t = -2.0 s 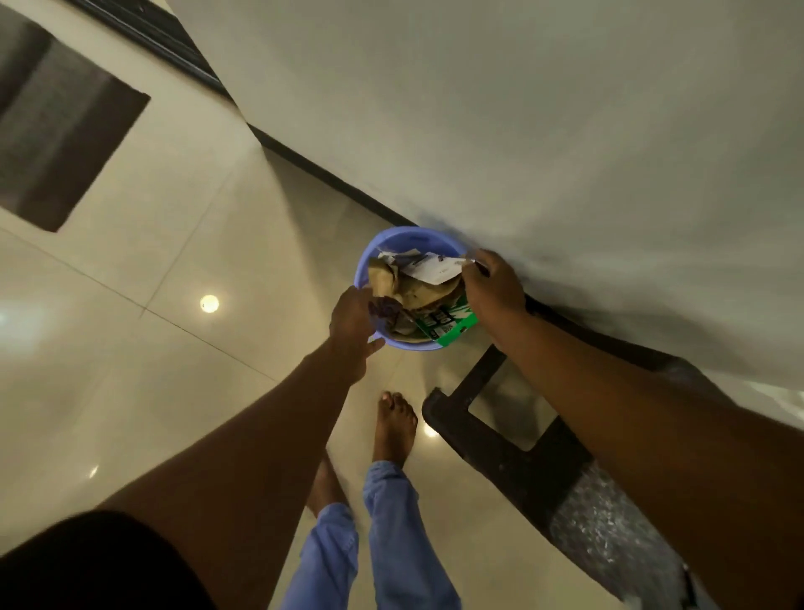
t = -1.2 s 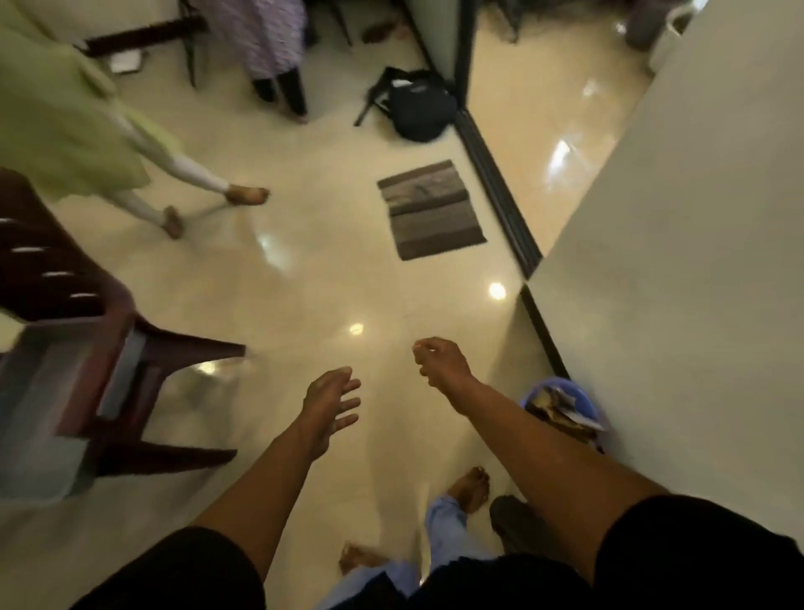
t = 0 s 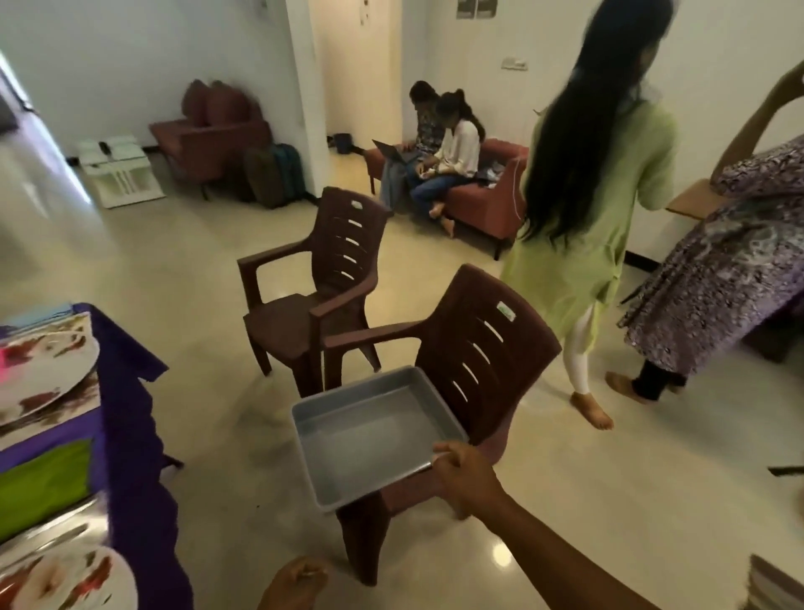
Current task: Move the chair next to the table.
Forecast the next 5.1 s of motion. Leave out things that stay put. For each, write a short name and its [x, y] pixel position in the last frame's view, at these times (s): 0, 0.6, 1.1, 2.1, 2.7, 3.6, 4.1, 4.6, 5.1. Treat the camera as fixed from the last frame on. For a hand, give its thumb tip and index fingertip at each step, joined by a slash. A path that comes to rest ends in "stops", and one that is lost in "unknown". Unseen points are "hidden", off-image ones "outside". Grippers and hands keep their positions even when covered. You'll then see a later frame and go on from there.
brown plastic armchair with grey tray: [427, 415] [427, 415] [436, 394] [449, 385] [437, 389] [394, 413] [385, 412] [389, 404] [384, 403]
left hand: [325, 591]/[327, 581] [362, 462]/[355, 464] [402, 443]/[387, 430] [418, 471]/[400, 461] [408, 499]/[388, 489] [357, 548]/[340, 529] [355, 553]/[337, 538] [361, 540]/[342, 526] [352, 544]/[335, 529]
right hand: [437, 459]/[433, 450] [410, 361]/[407, 351] [441, 353]/[438, 342] [461, 442]/[445, 438] [452, 466]/[434, 463] [412, 501]/[394, 501] [404, 500]/[387, 499] [405, 488]/[385, 485] [398, 492]/[381, 491]

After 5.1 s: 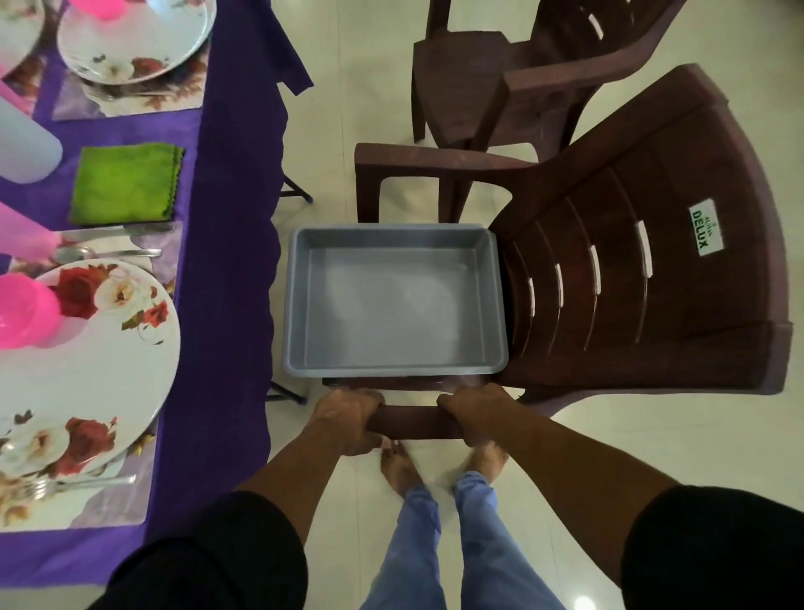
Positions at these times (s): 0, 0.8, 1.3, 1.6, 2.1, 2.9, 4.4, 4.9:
brown plastic armchair with grey tray: [521, 283] [454, 196] stops
brown plastic armchair: [528, 82] [528, 82] [528, 82] [528, 82] [528, 82] [528, 82] [553, 71] [510, 72]
left hand: [386, 441]/[381, 406] [409, 374]/[398, 344] [608, 242]/[602, 201] [740, 198]/[715, 159] outside/[775, 69] outside [518, 63]/[505, 97] unknown
right hand: [468, 427]/[449, 405] [459, 322]/[465, 300] [690, 187]/[710, 128] [772, 177]/[784, 122] outside outside outside outside

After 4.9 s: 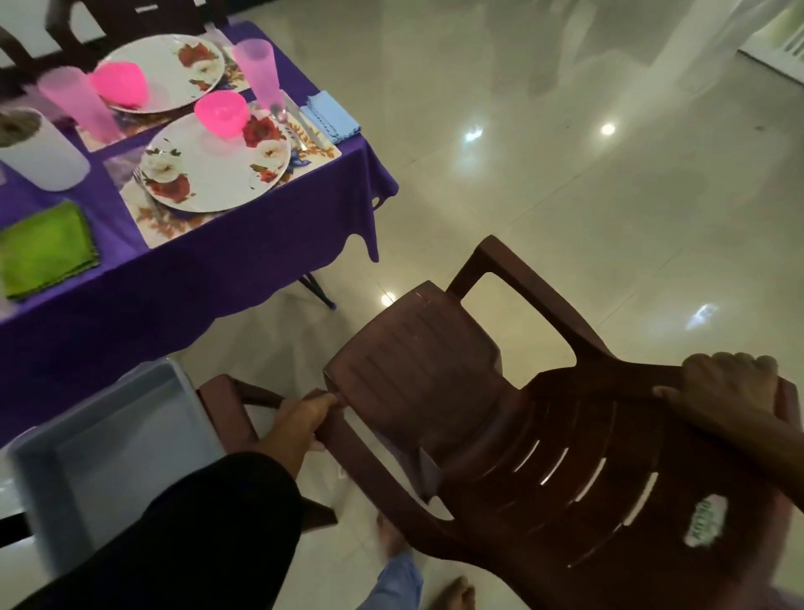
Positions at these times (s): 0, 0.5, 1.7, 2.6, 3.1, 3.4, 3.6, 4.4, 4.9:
brown plastic armchair with grey tray: [226, 465] [226, 465] [226, 465] outside outside outside outside outside outside
brown plastic armchair: [509, 434] [455, 404] [451, 405] [427, 358] stops
right hand: [652, 382]/[707, 391] [564, 343]/[603, 344] [493, 349]/[514, 324] outside/[262, 605] outside unknown

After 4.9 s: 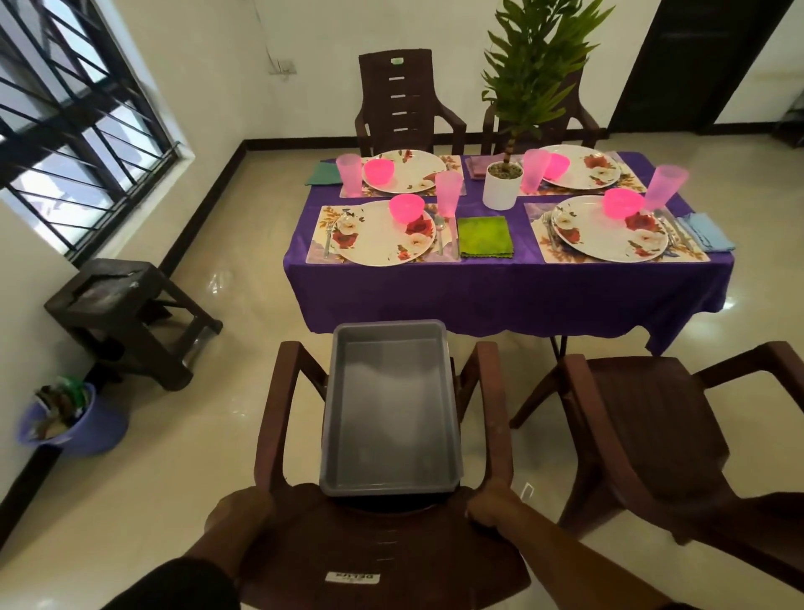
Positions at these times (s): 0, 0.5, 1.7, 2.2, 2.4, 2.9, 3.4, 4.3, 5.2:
brown plastic armchair with grey tray: [384, 491] [375, 496] [387, 430] stops
brown plastic armchair: [678, 465] [678, 465] [676, 500] [688, 529] [685, 515] [678, 505] [665, 504] [633, 454] [633, 454]
left hand: [289, 494]/[262, 507] [268, 493]/[248, 499] [695, 492]/[669, 492] [657, 489]/[608, 475] [648, 472]/[637, 476] [630, 451]/[626, 449] [615, 447]/[599, 452] [719, 399]/[709, 395] outside
right hand: [471, 511]/[481, 508] [459, 509]/[469, 499] outside outside outside outside outside outside outside

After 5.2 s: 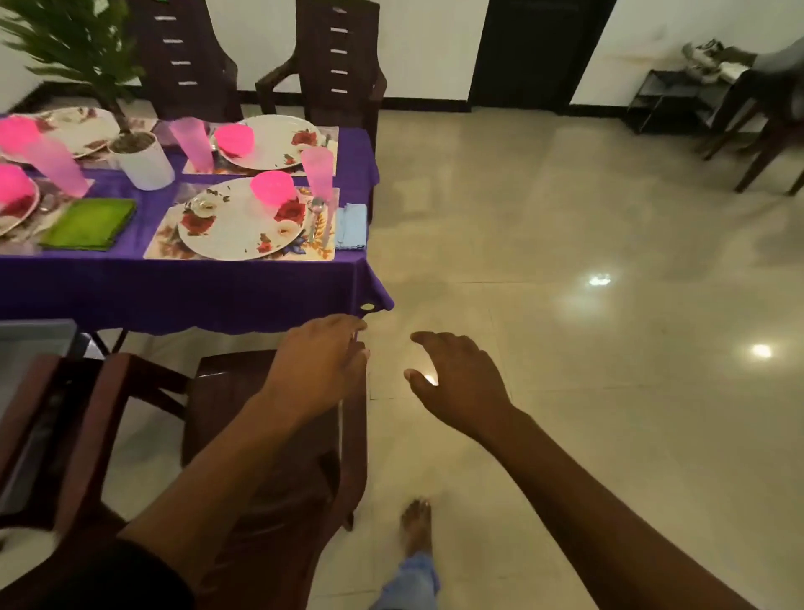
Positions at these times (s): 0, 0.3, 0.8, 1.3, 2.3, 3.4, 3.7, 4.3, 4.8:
brown plastic armchair: [333, 73] [333, 73] [333, 73] [333, 73] [333, 73] [338, 74] [336, 76] [331, 75] [316, 89]
left hand: [369, 347]/[368, 320] [407, 275]/[405, 256] [460, 178]/[451, 165] [447, 117]/[442, 116] [387, 72]/[382, 77] [380, 97]/[366, 105] [379, 98]/[370, 107] [376, 100]/[366, 105] [367, 110]/[354, 114]
right hand: [405, 366]/[414, 330] [458, 268]/[459, 249] [481, 169]/[479, 159] [465, 103]/[461, 106] [389, 33]/[386, 33] [346, 11]/outside [349, 16]/[337, 2] [332, 0]/outside [323, 8]/[314, 0]

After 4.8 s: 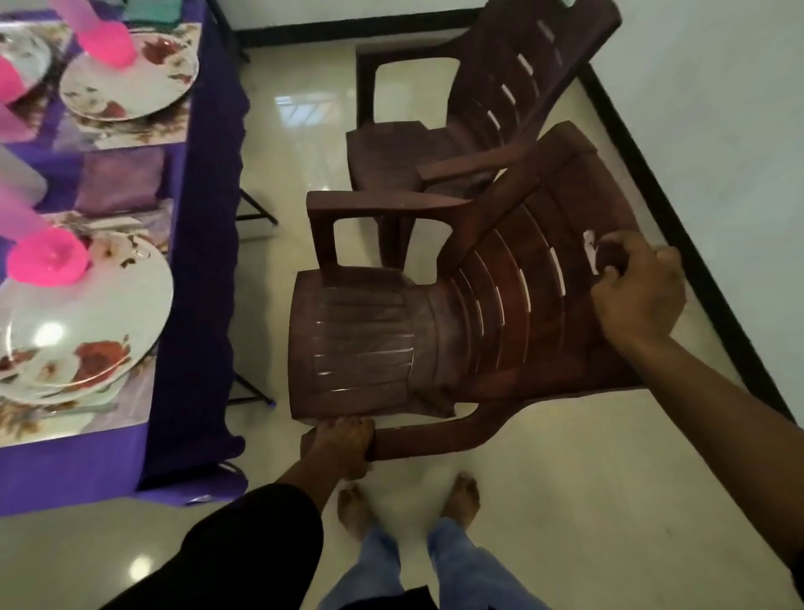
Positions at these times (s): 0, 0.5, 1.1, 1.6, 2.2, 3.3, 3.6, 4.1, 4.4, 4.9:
brown plastic armchair: [446, 321] [403, 332] [384, 328] [378, 333] [370, 342] [329, 294] stops
left hand: [367, 464]/[366, 428] [316, 483]/[316, 442] [290, 472]/[291, 434] [290, 473]/[289, 436] [294, 473]/[292, 437] [442, 160]/[439, 163] [435, 123]/[432, 127] [447, 123]/[430, 124] [443, 138]/[423, 139] [445, 159]/[417, 151]
right hand: [611, 274]/[611, 242] [521, 270]/[511, 249] [490, 274]/[485, 251] [467, 286]/[479, 234] [465, 292]/[474, 239] [530, 122]/[532, 95] [524, 78]/[526, 56] [518, 14]/outside [517, 9]/outside outside

